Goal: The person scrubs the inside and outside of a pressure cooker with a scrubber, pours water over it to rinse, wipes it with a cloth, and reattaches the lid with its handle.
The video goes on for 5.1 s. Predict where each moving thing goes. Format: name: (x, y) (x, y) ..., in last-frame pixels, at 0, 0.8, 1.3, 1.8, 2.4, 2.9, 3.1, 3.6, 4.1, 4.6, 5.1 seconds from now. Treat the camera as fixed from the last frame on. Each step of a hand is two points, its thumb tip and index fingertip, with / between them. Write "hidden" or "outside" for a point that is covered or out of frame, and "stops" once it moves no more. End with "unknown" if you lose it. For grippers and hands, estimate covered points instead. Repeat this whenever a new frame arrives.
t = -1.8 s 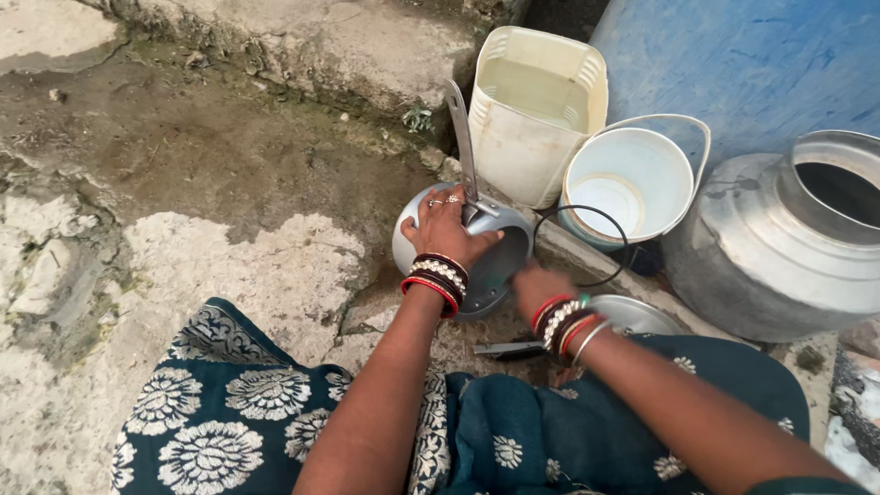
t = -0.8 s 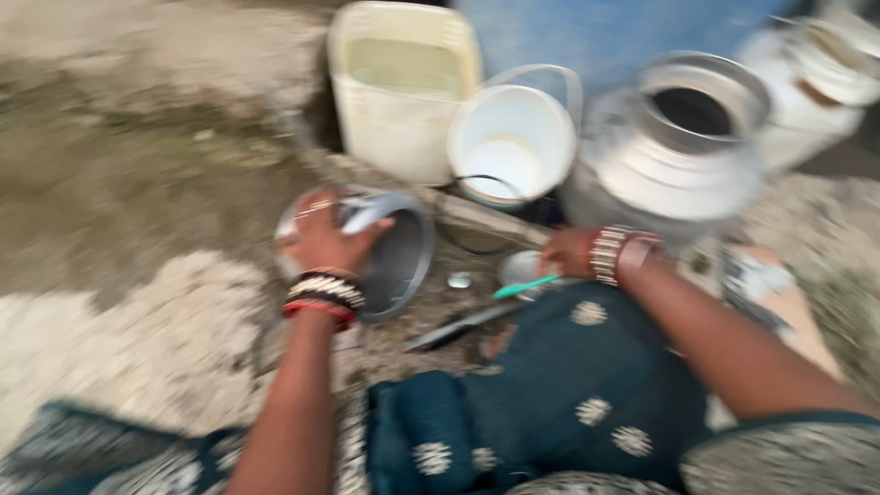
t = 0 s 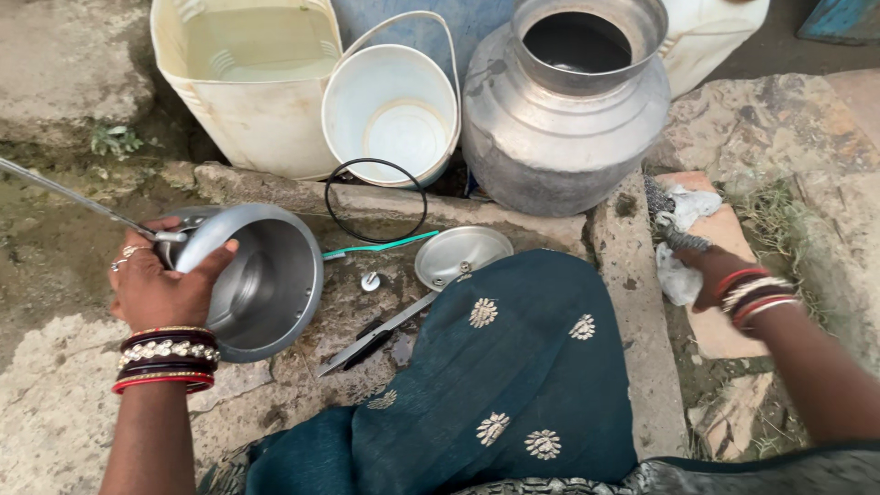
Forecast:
aluminium pressure cooker: (241, 282) (214, 291) (210, 295) (201, 281) (207, 280) (208, 282) (206, 288) (199, 291) (250, 328) (247, 275) (229, 304)
white scrubbing cloth: (677, 275) (582, 164) hidden hidden hidden hidden hidden hidden hidden hidden hidden
left hand: (231, 252)/(168, 230) (221, 247)/(154, 233) (202, 240)/(161, 230) (210, 243)/(179, 230) (222, 242)/(185, 227) (214, 242)/(166, 225) (205, 241)/(167, 225) (208, 242)/(159, 232) (205, 303)/(168, 273) (132, 273)/(163, 277) (116, 290)/(156, 294)
right hand: (684, 295)/(679, 272) (639, 113)/(591, 105) (259, 254)/(243, 245) (247, 333)/(238, 321) (252, 330)/(243, 312) (227, 320)/(230, 306) (258, 328)/(258, 322) (217, 312)/(210, 310) (236, 243)/(239, 245) (206, 328)/(163, 285) (234, 256)/(232, 235)

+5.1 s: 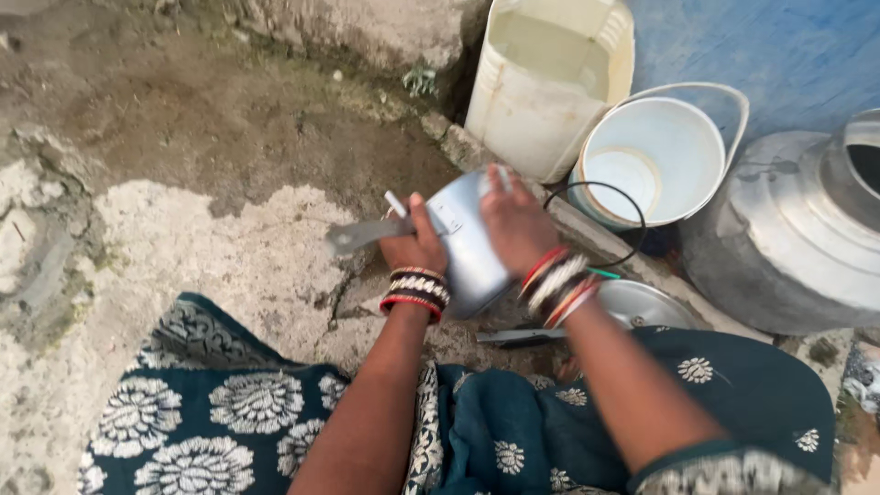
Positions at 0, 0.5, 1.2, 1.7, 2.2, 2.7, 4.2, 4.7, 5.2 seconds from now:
aluminium pressure cooker: (472, 243) (483, 238) (495, 249) (504, 240) (488, 231) (495, 238) (513, 228) (450, 189) (465, 193)
white scrubbing cloth: hidden hidden hidden hidden hidden hidden (530, 148) (472, 79) (469, 79)
left hand: (415, 192)/(424, 209) (424, 200)/(429, 210) (441, 204)/(442, 207) (445, 196)/(450, 196) (384, 185)/(392, 184) (392, 205)/(427, 213) (424, 137)/(420, 199) (332, 120)/(366, 172) (415, 79)/(384, 103)
right hand: (486, 209)/(490, 193) (527, 173)/(504, 193) (546, 187)/(523, 195) (541, 182)/(535, 150) (573, 178)/(531, 189) (561, 171)/(538, 160) (561, 148)/(558, 88) (458, 126)/(453, 59) (496, 95)/(476, 124)

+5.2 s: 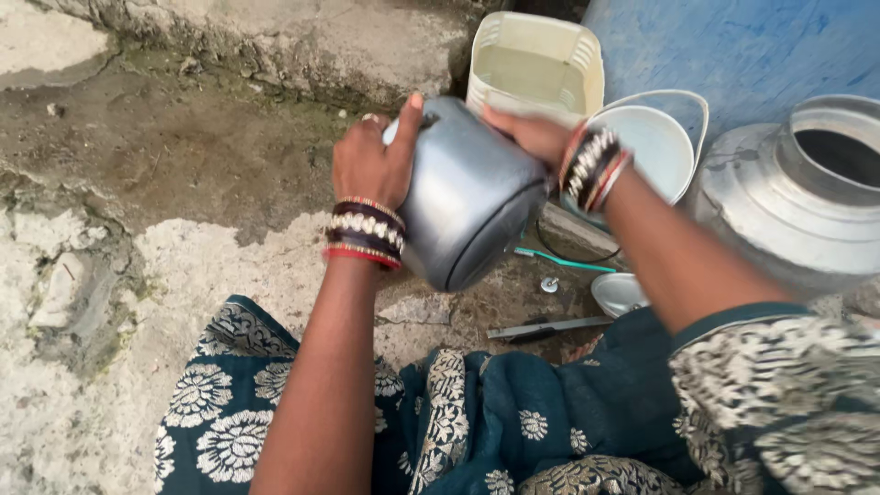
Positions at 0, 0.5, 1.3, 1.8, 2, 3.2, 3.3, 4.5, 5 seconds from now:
aluminium pressure cooker: (465, 193) (469, 207) (466, 146) (422, 155) (426, 163) (464, 223) (463, 222) (444, 228) (441, 230)
white scrubbing cloth: (461, 99) (459, 99) (451, 172) (478, 191) (465, 102) (439, 111) (439, 114) (508, 206) (459, 231)
left hand: (419, 99)/(391, 123) (434, 98)/(405, 120) (396, 65)/(381, 111) (335, 85)/(334, 125) (345, 85)/(346, 128) (413, 111)/(401, 157) (411, 118)/(400, 162) (453, 199)/(417, 165) (439, 208)/(453, 169)
right hand: (485, 111)/(470, 139) (457, 118)/(449, 82) (442, 201)/(438, 150) (452, 224)/(478, 173) (453, 155)/(476, 92) (422, 142)/(443, 91) (436, 137)/(450, 108) (493, 231)/(494, 210) (490, 205)/(453, 204)

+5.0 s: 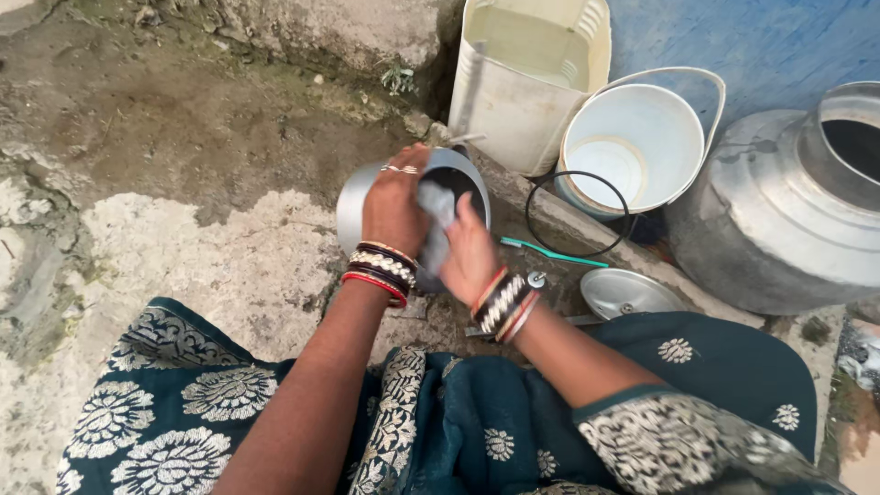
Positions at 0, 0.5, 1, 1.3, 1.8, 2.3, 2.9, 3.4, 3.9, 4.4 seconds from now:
white scrubbing cloth: (435, 220) hidden hidden hidden hidden hidden (443, 270) (458, 202) hidden hidden
left hand: (410, 195)/(426, 151) (452, 188)/(451, 165) (450, 189)/(450, 170) (448, 192)/(449, 173) (448, 191)/(449, 174) (448, 184)/(446, 166) (440, 185)/(442, 166) (448, 189)/(451, 180) (448, 197)/(442, 174) (431, 183)/(428, 161)
right hand: (468, 192)/(428, 190) (458, 250)/(446, 221) (432, 268)/(426, 256) (411, 271)/(405, 254) (427, 265)/(418, 243) (460, 262)/(459, 249) (446, 289)/(434, 277) (467, 198)/(456, 190) (450, 230)/(441, 211) (433, 175)/(422, 169)

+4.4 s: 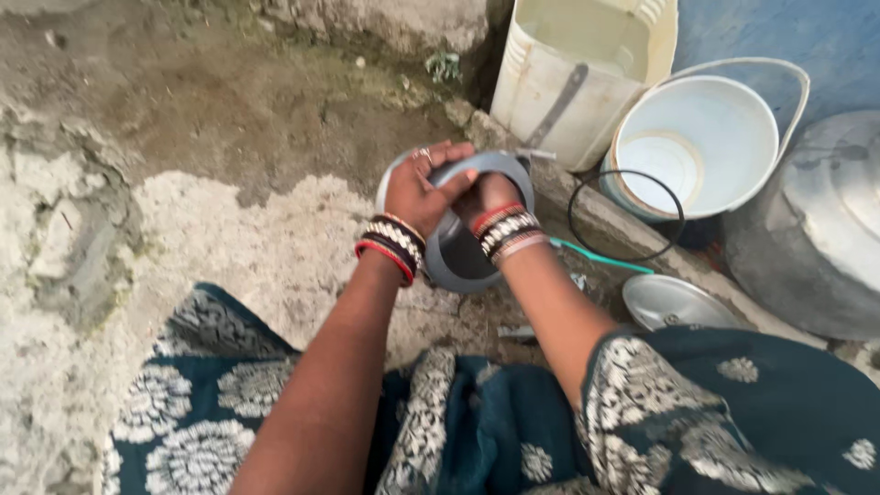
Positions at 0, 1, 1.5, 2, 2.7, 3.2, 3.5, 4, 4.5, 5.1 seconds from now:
aluminium pressure cooker: (458, 220) (464, 225) (460, 230) (459, 234) (458, 230) (458, 228) (462, 227) (466, 228) (476, 225) (469, 222)
white scrubbing cloth: hidden hidden hidden hidden hidden hidden hidden (523, 231) outside outside
left hand: (473, 180)/(470, 157) (482, 188)/(480, 168) (488, 194)/(485, 174) (490, 199)/(487, 178) (482, 195)/(479, 176) (482, 192)/(480, 175) (485, 190)/(482, 173) (489, 197)/(483, 178) (485, 189)/(479, 170) (469, 182)/(461, 164)
right hand: (471, 170)/(459, 163) (469, 260)/(460, 262) (461, 268)/(462, 271) (462, 285)/(447, 279) (466, 277)/(460, 274) (463, 288)/(449, 274) (451, 264)/(441, 243) (529, 245)/(524, 229) outside outside

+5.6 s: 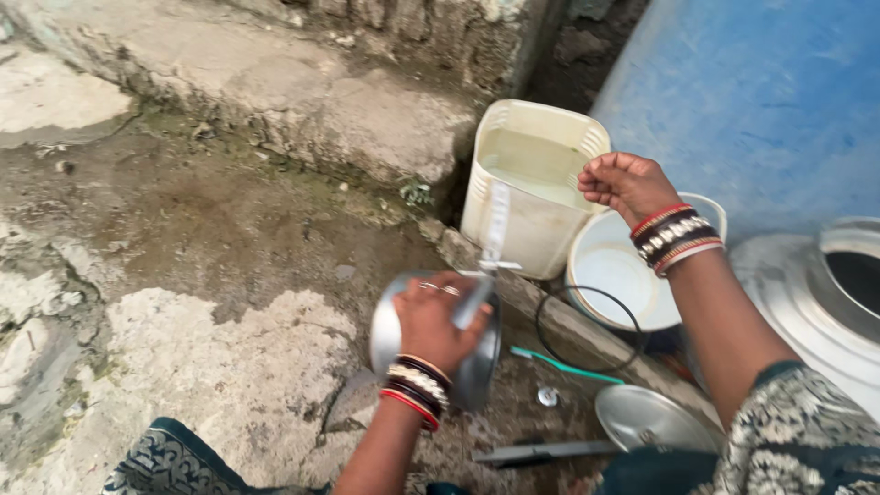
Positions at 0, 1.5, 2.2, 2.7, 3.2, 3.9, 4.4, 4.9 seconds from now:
aluminium pressure cooker: (436, 340) (434, 321) (427, 324) (420, 313) (414, 310) (410, 349) (438, 345) (462, 327)
left hand: (482, 311)/(470, 288) (481, 287)/(480, 289) (494, 288)/(462, 283) (428, 248)/(420, 252) (400, 243)/(398, 253) (329, 277)/(342, 304) (354, 296)/(396, 311) (385, 284)/(425, 292)
right hand: (594, 164)/(589, 171) (529, 180)/(531, 191) (520, 178)/(514, 188) (501, 198)/(488, 219) (524, 176)/(524, 190) (406, 354)/(408, 338) (478, 349)/(467, 327) (531, 280)/(501, 286)

